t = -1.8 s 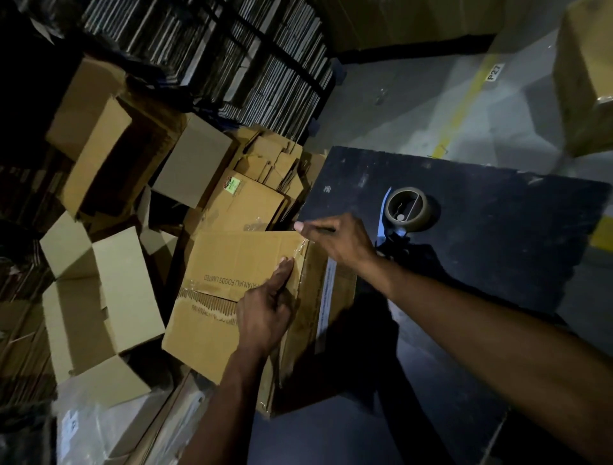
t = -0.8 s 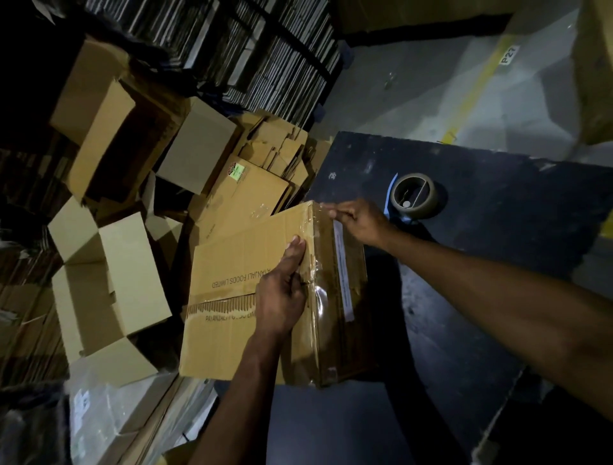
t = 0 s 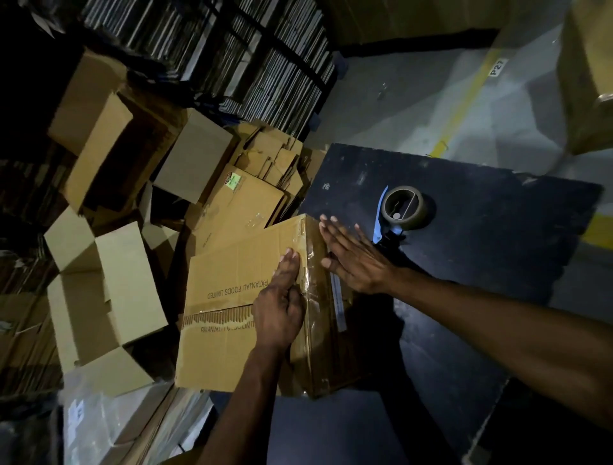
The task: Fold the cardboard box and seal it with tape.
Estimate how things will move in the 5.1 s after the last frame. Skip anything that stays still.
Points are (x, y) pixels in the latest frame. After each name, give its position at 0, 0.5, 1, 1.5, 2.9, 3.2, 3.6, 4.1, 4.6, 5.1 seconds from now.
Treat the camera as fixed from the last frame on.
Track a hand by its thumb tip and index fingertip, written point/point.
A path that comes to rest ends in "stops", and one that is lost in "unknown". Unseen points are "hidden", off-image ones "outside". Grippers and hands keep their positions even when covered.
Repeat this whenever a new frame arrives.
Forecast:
brown printed cardboard box with taped seam: (271, 307) (272, 307) (273, 306) (273, 305) (273, 307) (271, 306) (269, 309) (263, 312) (252, 306) (253, 311)
left hand: (292, 287)/(296, 253) (306, 271)/(297, 251) (309, 257)/(295, 249) (309, 255)/(295, 249) (313, 259)/(296, 250) (321, 270)/(297, 250) (300, 288)/(295, 256) (293, 294)/(282, 265) (310, 388)/(286, 337) (307, 381)/(286, 338)
right hand: (322, 260)/(322, 222) (336, 269)/(324, 242) (306, 216)/(306, 221) (302, 227)/(303, 218) (317, 267)/(310, 223) (304, 253)/(308, 220) (302, 276)/(316, 213) (301, 309)/(317, 215) (294, 341)/(303, 246) (295, 363)/(297, 276)

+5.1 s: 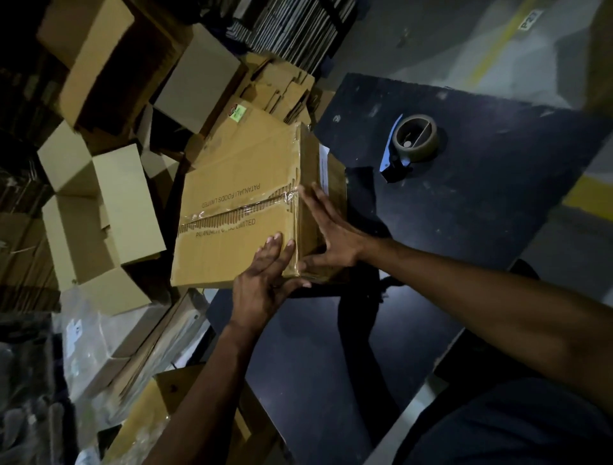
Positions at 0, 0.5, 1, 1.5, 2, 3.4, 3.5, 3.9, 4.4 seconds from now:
brown printed cardboard box with taped seam: (261, 211) (265, 214) (263, 214) (259, 217) (255, 220) (251, 215) (246, 234) (240, 279) (239, 279)
left hand: (306, 279)/(290, 241) (314, 267)/(284, 234) (296, 252)/(284, 234) (302, 279)/(284, 239) (291, 269)/(285, 240) (286, 204)/(293, 199) (260, 218)/(272, 224) (271, 245)/(264, 255) (289, 276)/(248, 252)
right hand: (297, 262)/(306, 184) (321, 279)/(322, 225) (315, 266)/(326, 224) (300, 266)/(318, 217) (308, 258)/(311, 220) (290, 137)/(322, 154) (299, 179)/(331, 184) (275, 244)/(292, 240) (254, 174)/(282, 179)

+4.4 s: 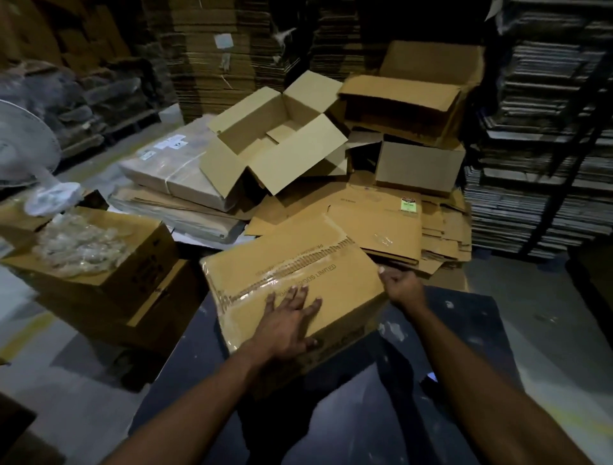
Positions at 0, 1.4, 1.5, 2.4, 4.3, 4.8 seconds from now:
brown printed cardboard box with taped seam: (292, 292) (302, 277) (305, 278) (314, 283) (285, 277) (283, 274)
blue tape dispenser with tape roll: (432, 381) (432, 381) (432, 381) (411, 396) (297, 311) (291, 312)
left hand: (312, 337)/(317, 292) (326, 366)/(309, 318) (326, 370)/(309, 318) (339, 372)/(311, 344) (220, 339)/(228, 354) (230, 337)/(236, 353)
right hand: (381, 270)/(385, 292) (399, 325)/(404, 312) (438, 360)/(440, 341) (419, 392)/(422, 382) (302, 332)/(274, 319) (287, 316)/(276, 328)

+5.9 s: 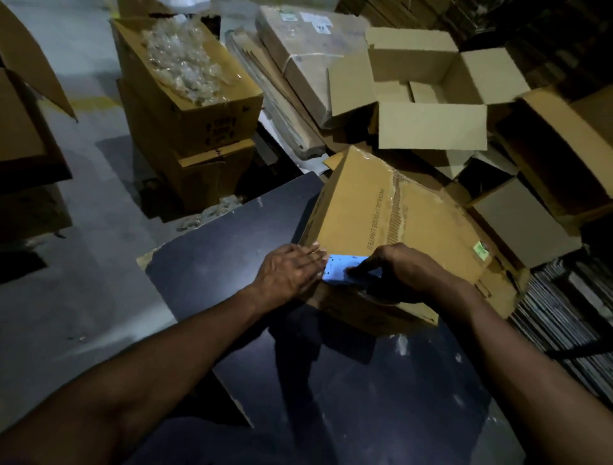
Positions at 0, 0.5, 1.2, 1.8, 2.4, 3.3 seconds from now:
brown printed cardboard box with taped seam: (383, 235) (389, 244) (377, 237) (358, 226) (364, 229) (364, 228)
blue tape dispenser with tape roll: (359, 275) (402, 299) (394, 295) (380, 287) (406, 308) (419, 314)
left hand: (318, 269)/(324, 256) (316, 273)/(328, 260) (323, 266)/(339, 254) (304, 245)/(320, 236) (311, 254)/(323, 238) (359, 309)/(376, 285)
right hand: (363, 286)/(351, 269) (414, 306)/(425, 312) (407, 312)/(383, 284) (401, 305)/(386, 276) (417, 327)/(405, 295) (457, 348)/(418, 308)

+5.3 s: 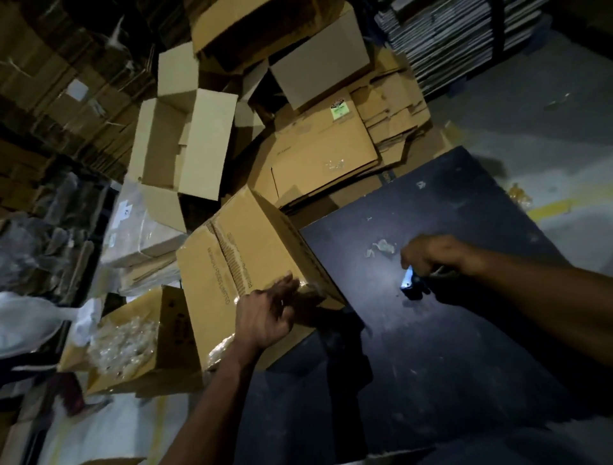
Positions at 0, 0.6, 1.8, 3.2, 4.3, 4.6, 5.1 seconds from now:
brown printed cardboard box with taped seam: (251, 278) (257, 274) (252, 275) (259, 277) (254, 276) (258, 259) (255, 263)
blue tape dispenser with tape roll: (421, 277) (434, 265) stops
left hand: (293, 305)/(299, 284) (288, 309)/(299, 278) (297, 241)/(305, 221) (297, 241)/(304, 222) (289, 238)/(292, 218) (277, 265)/(285, 250) (278, 277)/(280, 265)
right hand: (410, 279)/(406, 269) (350, 307)/(320, 271) (326, 245)/(330, 208) (317, 227)/(320, 220) (292, 250)/(307, 214) (297, 222)/(312, 186) (288, 274)/(307, 220)

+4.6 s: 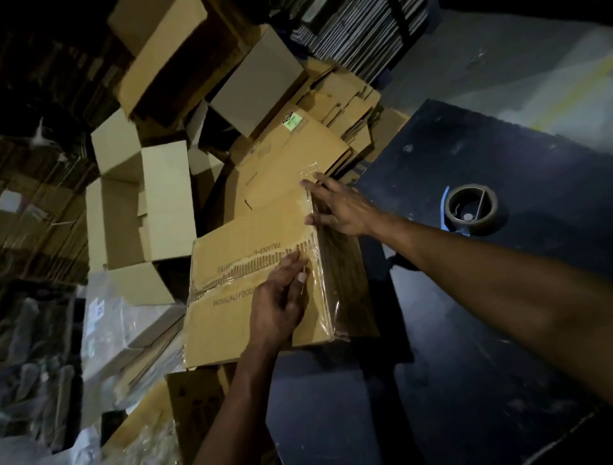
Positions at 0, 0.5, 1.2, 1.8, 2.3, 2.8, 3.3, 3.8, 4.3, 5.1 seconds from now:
brown printed cardboard box with taped seam: (276, 280) (275, 284) (274, 299) (283, 306) (285, 301) (286, 298) (285, 298) (286, 303) (290, 308) (267, 315)
left hand: (303, 276)/(304, 256) (308, 291)/(305, 276) (329, 346)/(320, 312) (348, 345)/(312, 298) (350, 330)/(308, 292) (352, 328)/(311, 294) (327, 308)/(313, 295) (336, 333)/(314, 298) (313, 321)/(310, 295) (326, 299)/(300, 271)
right hand: (304, 220)/(304, 179) (319, 281)/(316, 212) (328, 325)/(303, 290) (372, 347)/(343, 277) (345, 349)/(353, 293) (352, 343)/(348, 299) (360, 325)/(358, 304) (363, 343)/(365, 332) (334, 358)/(341, 308) (328, 367)/(317, 351)

